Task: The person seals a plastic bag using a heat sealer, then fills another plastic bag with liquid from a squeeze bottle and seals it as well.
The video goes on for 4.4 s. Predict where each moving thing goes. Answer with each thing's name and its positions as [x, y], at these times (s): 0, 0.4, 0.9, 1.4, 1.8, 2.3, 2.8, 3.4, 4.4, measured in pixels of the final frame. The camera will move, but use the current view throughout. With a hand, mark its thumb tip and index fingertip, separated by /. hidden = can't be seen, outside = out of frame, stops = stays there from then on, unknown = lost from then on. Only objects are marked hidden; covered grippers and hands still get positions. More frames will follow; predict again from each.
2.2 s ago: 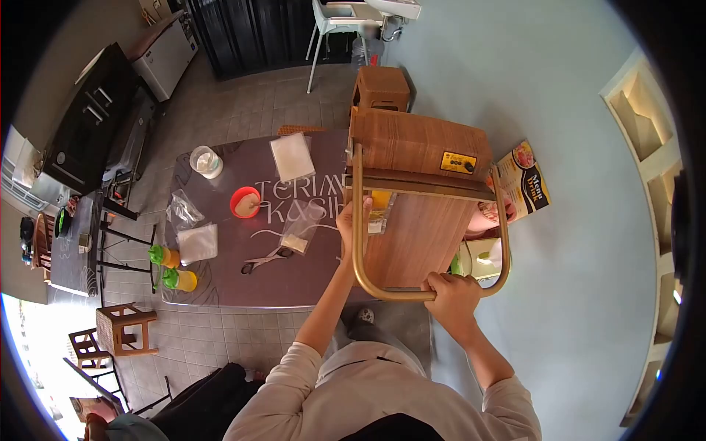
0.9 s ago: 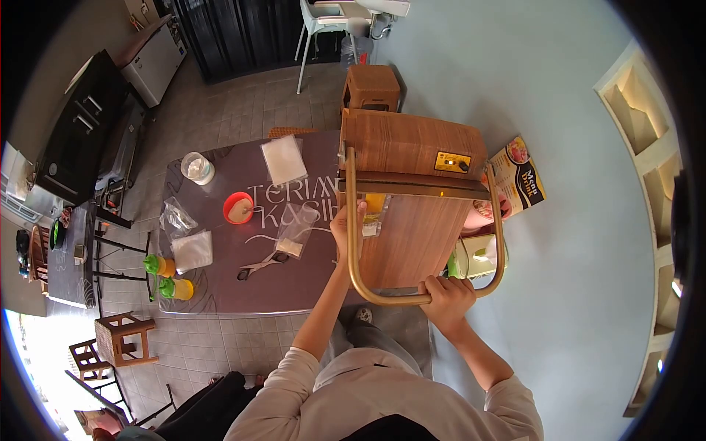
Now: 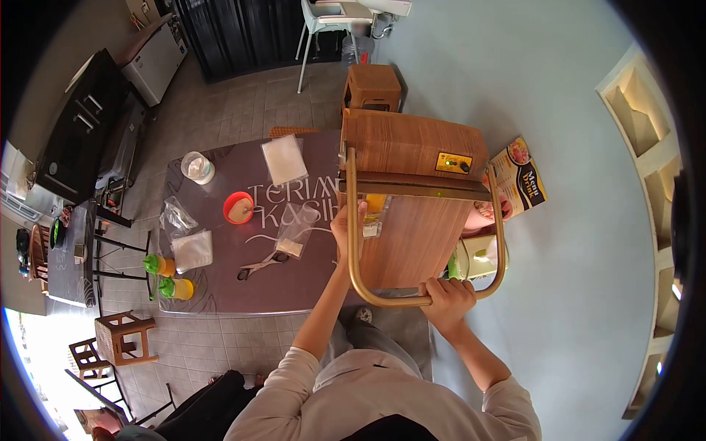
heat sealer's gold lever handle: [422, 301] [423, 301] [462, 186] [462, 65] [468, 77] [469, 99] [455, 199] [434, 290] [422, 299]
plastic sachet with orange, yellow and beige compartments: [374, 214] [374, 214] [375, 215] [355, 241] [355, 249] [366, 220] stops
left hand: [364, 203]/[365, 208] [363, 201]/[365, 206] [363, 209]/[364, 205] [340, 244]/[343, 238] [341, 245]/[342, 237] [355, 211]/[356, 206] stops

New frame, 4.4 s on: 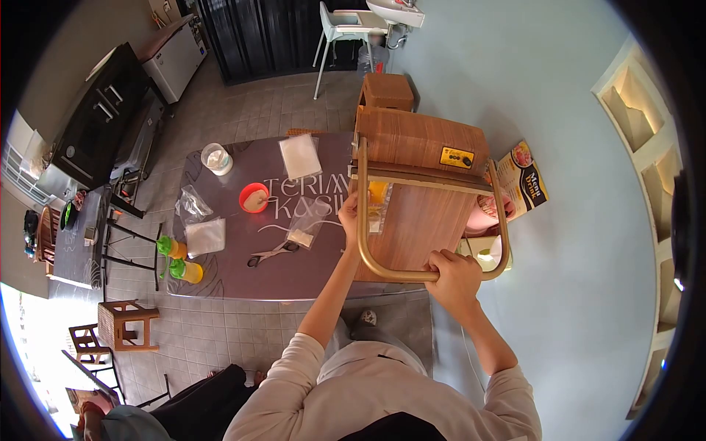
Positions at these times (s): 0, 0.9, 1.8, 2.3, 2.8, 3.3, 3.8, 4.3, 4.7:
heat sealer's gold lever handle: [425, 277] [425, 276] [422, 280] [422, 279] [423, 279] [423, 279] [430, 272] [459, 138] [435, 263]
plastic sachet with orange, yellow and beige compartments: [378, 205] [379, 205] [378, 203] [378, 205] [378, 205] [378, 204] [377, 205] [360, 231] [299, 246]
left hand: [368, 193]/[370, 191] [369, 191]/[371, 192] [368, 190]/[371, 193] [369, 190]/[372, 192] [368, 190]/[370, 192] [369, 190]/[372, 192] [368, 193]/[371, 191] [348, 225]/[350, 218] [283, 244]/[285, 235]
right hand: [431, 266]/[437, 269] [430, 268]/[434, 269] [431, 263]/[437, 275] [431, 266]/[437, 276] [429, 263]/[437, 276] [430, 262]/[438, 277] [438, 264]/[443, 267] [490, 140]/[500, 144] [443, 254]/[449, 259]

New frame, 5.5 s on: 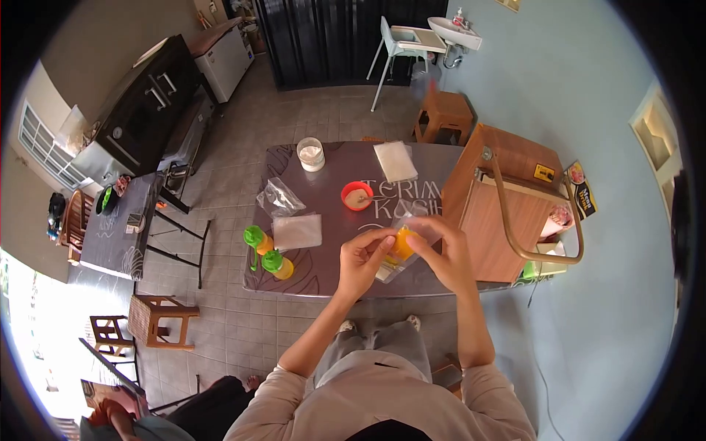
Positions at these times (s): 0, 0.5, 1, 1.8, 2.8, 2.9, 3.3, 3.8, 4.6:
plastic sachet with orange, yellow and beige compartments: [399, 249] [382, 207] [389, 181] [390, 199] [362, 225] [362, 224] [358, 223] [364, 224] [373, 221]
left hand: [391, 241]/[396, 231] [379, 227]/[387, 220] [363, 194]/[371, 194] [366, 206]/[371, 209] [355, 238]/[349, 215] [361, 239]/[359, 216] [357, 241]/[355, 216] [353, 240]/[347, 215] [355, 237]/[349, 219]
right hand: [416, 238]/[418, 218] [399, 189]/[395, 188] [418, 169]/[413, 170] [412, 194]/[409, 196] [375, 226]/[377, 228] [374, 224]/[376, 226] [370, 226]/[371, 231] [382, 223]/[385, 224] [411, 221]/[424, 219]

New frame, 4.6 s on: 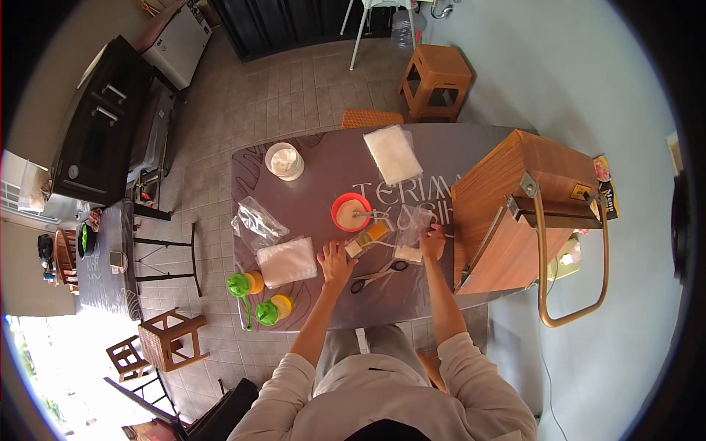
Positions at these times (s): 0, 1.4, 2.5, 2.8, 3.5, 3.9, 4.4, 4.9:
clear plastic bag with beige powder: [413, 236] [333, 273] [279, 306] [281, 338] [285, 384] [252, 390] [240, 380] [234, 359]
left hand: [355, 261]/[344, 241] [333, 250]/[335, 241] [296, 301]/[295, 289] [301, 343]/[304, 322] [297, 385]/[295, 363] [273, 383]/[263, 369] [256, 386]/[251, 367] [235, 365]/[239, 353]
right hand: [418, 231]/[433, 225] [344, 271]/[345, 265] [288, 319]/[286, 310] [284, 341]/[292, 335] [270, 398]/[279, 395] [245, 403]/[247, 398] [240, 388]/[240, 382] [251, 351]/[242, 331]

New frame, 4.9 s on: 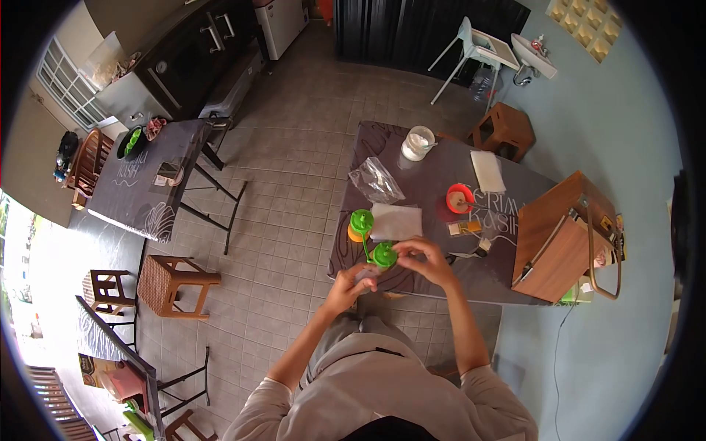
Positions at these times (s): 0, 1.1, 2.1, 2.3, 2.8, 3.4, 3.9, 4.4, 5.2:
clear plastic bag with beige powder: [370, 278] [389, 262] [430, 250] [439, 253] [444, 258] [446, 256] [426, 249] [392, 219] [394, 201]
green-capped squeeze bottle of yellow oil: [385, 257] [434, 211] [484, 161] [495, 162] [507, 171] [510, 172] [464, 203] [396, 254] [386, 251]
left hand: [377, 282]/[377, 273] [390, 246]/[405, 250] [434, 212]/[457, 228] [445, 214]/[472, 226] [455, 221]/[479, 236] [460, 217]/[480, 235] [432, 211]/[446, 234] [377, 203]/[394, 207] [390, 176]/[407, 182]
right hand: [402, 268]/[396, 247] [440, 215]/[440, 189] [489, 163]/[475, 152] [499, 162]/[488, 148] [514, 168]/[504, 156] [516, 165]/[505, 152] [451, 213]/[463, 181] [382, 261]/[398, 243] [402, 198]/[406, 190]

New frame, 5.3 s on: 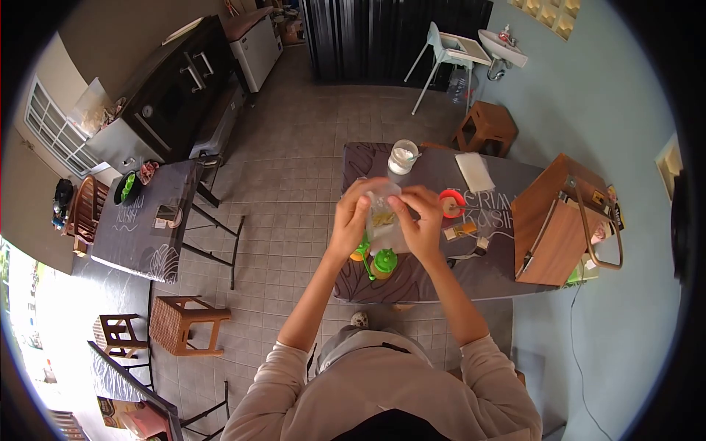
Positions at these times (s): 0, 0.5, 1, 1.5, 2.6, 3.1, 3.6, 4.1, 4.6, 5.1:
clear plastic bag with beige powder: [383, 213] [382, 197] [375, 207] [358, 246] [380, 255] [385, 255] [387, 252] [396, 246] [386, 226] [371, 198]
green-capped squeeze bottle of yellow oil: [383, 263] [383, 263] [383, 263] [386, 263] [430, 212] [428, 201] [435, 203] [438, 200] [434, 209] [389, 264]
left hand: [372, 194]/[384, 189] [371, 191]/[369, 187] [369, 204]/[376, 200] [352, 249]/[354, 244] [378, 261]/[379, 256] [386, 257]/[390, 252] [388, 255]/[392, 249] [395, 250]/[398, 246] [386, 227]/[390, 224] [369, 202]/[374, 197]
right hand: [393, 199]/[396, 200] [395, 188]/[399, 184] [395, 218]/[392, 191] [376, 274]/[386, 254] [435, 221]/[420, 192] [443, 202]/[415, 191] [443, 210]/[423, 190] [447, 213]/[429, 191] [430, 227]/[440, 195] [378, 272]/[388, 257]

